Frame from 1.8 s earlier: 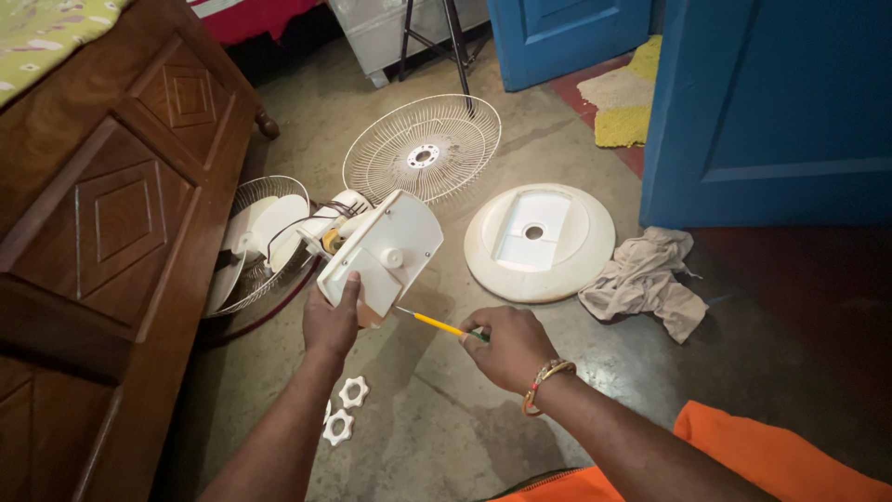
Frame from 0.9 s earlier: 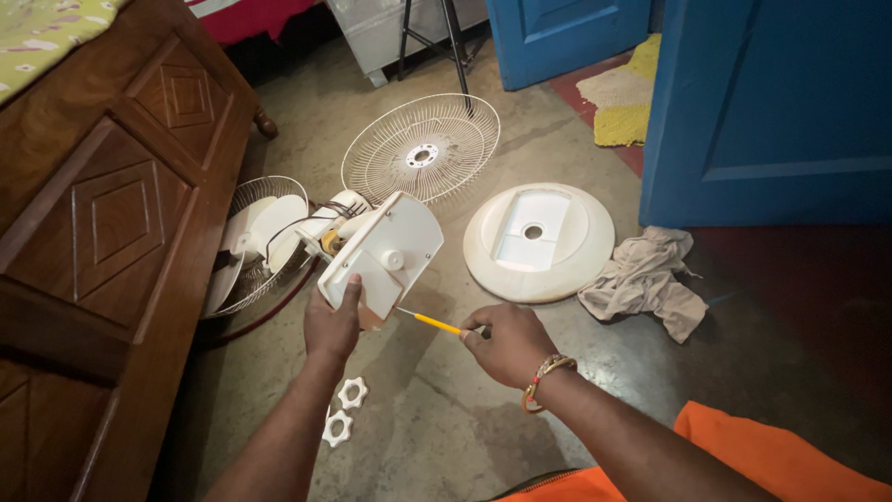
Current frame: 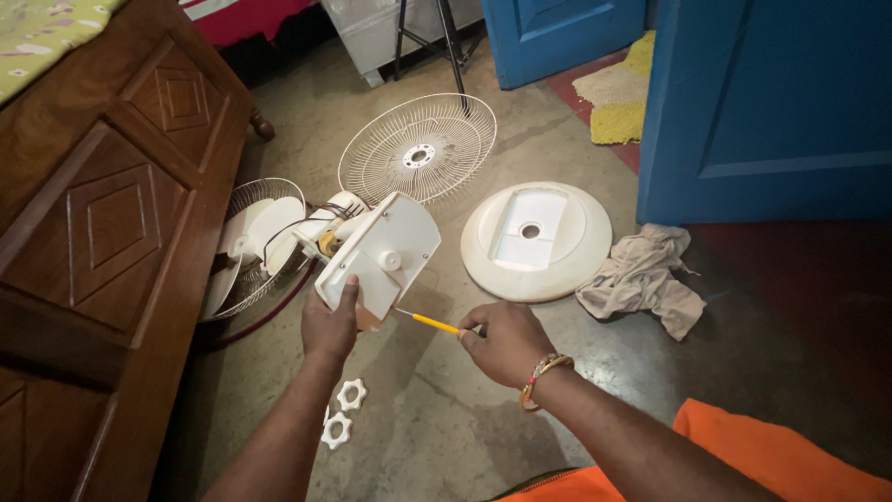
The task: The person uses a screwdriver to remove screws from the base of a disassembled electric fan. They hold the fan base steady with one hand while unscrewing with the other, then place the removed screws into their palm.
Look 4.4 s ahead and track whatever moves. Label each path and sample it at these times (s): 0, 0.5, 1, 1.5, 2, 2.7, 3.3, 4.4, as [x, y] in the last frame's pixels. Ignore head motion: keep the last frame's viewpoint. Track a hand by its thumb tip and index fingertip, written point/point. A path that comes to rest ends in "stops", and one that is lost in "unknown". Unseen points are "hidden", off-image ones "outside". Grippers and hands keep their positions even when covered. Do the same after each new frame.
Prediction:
left hand: [354, 278]/[339, 278] [354, 279]/[340, 279] [353, 278]/[339, 281] [355, 278]/[339, 278] [363, 286]/[345, 286] [364, 285]/[343, 281] [366, 285]/[345, 280] [373, 291]/[348, 289]

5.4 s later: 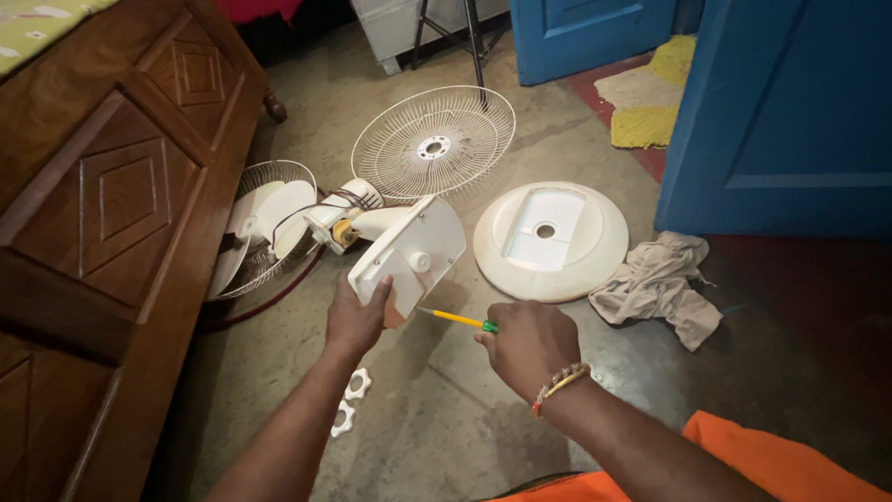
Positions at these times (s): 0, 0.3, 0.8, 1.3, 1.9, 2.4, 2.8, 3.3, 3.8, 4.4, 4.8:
right hand: [476, 335]/[497, 337] [482, 329]/[508, 345] [475, 337]/[505, 346] [480, 338]/[506, 337] [481, 340]/[509, 341] [485, 339]/[509, 336] [487, 328]/[514, 343] [489, 323]/[513, 346] [484, 337]/[514, 340] [490, 330]/[518, 347] [492, 339]/[518, 329]

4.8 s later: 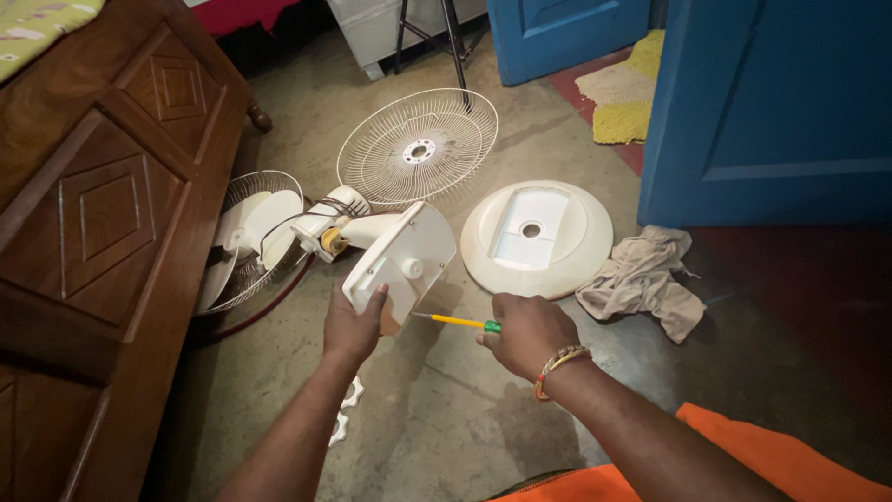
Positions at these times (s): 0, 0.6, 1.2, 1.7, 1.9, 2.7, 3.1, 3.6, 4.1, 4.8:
yellow screwdriver with green handle: [474, 323] [473, 325] [472, 321] [473, 317] [477, 314] [476, 320] [477, 318] [478, 316] [484, 335] [495, 301]
right hand: [479, 338]/[505, 328] [474, 339]/[506, 339] [480, 317]/[505, 331] [479, 312]/[505, 328] [482, 326]/[500, 309] [484, 340]/[507, 319] [487, 332]/[505, 316] [488, 329]/[503, 309] [489, 343]/[508, 339] [497, 318]/[506, 305]

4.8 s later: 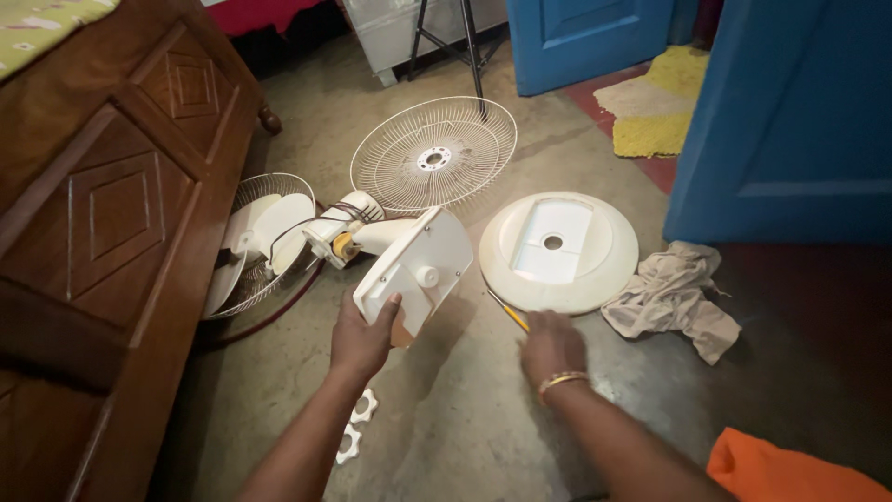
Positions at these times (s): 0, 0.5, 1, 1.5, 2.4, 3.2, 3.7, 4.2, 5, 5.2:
white fan body with motor and base plate: [394, 259] [389, 256] [392, 259] [399, 262] [404, 274] [397, 274] [400, 275] [401, 281] [406, 277] [408, 276]
yellow screwdriver with green handle: [519, 319] [496, 327] stops
left hand: [397, 300]/[370, 288] [394, 299]/[370, 288] [403, 314]/[377, 300] [416, 338]/[396, 317] [419, 362]/[409, 340] [423, 365]/[409, 345] [424, 370]/[408, 345] [421, 357]/[426, 348] [430, 364]/[433, 357] [434, 358]/[437, 352]
right hand: [521, 337]/[530, 325] [420, 329]/[426, 324] [463, 319]/[467, 319] [416, 330]/[425, 325] [426, 346]/[436, 344] [423, 350]/[436, 344] [427, 350]/[436, 347] [461, 326]/[463, 331] [488, 312]/[476, 315] [500, 310]/[483, 317]

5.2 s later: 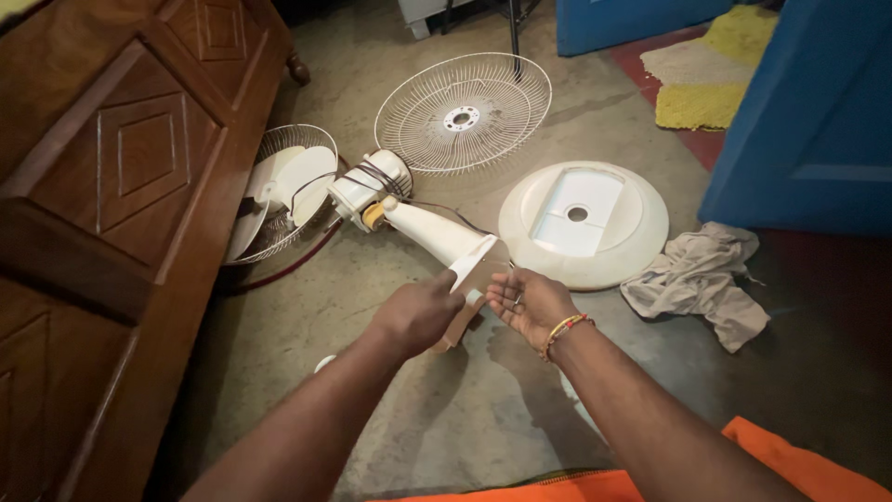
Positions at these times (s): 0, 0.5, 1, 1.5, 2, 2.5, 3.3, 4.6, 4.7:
left hand: [445, 316]/[447, 310] [443, 320]/[441, 315] [450, 299]/[448, 295] [443, 311]/[441, 312] [440, 316]/[441, 312] [445, 307]/[440, 306] [438, 307]/[438, 305] [426, 322]/[425, 320] [424, 322]/[422, 320]
right hand: [515, 274]/[497, 279] [522, 269]/[504, 278] [514, 272]/[505, 279] [511, 273]/[503, 279] [507, 272]/[503, 279] [509, 280]/[489, 295] [512, 253]/[493, 266] stops

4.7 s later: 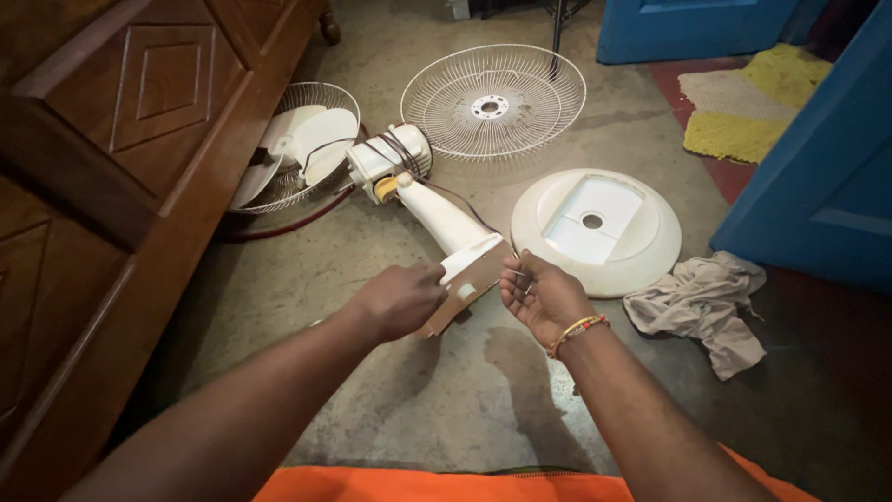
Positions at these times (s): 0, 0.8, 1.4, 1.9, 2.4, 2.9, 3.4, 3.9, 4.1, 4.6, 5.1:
small metal screws: [525, 286] [525, 287] [530, 283] [534, 284] [534, 283] [533, 286] [505, 300] [533, 287] stops
left hand: [430, 303]/[428, 301] [436, 301]/[442, 296] [437, 299]/[435, 297] [440, 303]/[437, 299] [434, 306]/[431, 305] [433, 300]/[441, 293] [489, 290]/[487, 282] [488, 257]/[500, 253] [494, 260]/[488, 261] [499, 258]/[491, 259] [494, 267]/[488, 264]
right hand: [526, 253]/[509, 264] [523, 257]/[507, 264] [531, 251]/[514, 263] [534, 253]/[517, 263] [532, 254]/[517, 264] [529, 256]/[516, 267] [516, 268]/[488, 273] [545, 257]/[522, 266] [547, 253]/[523, 264] stops

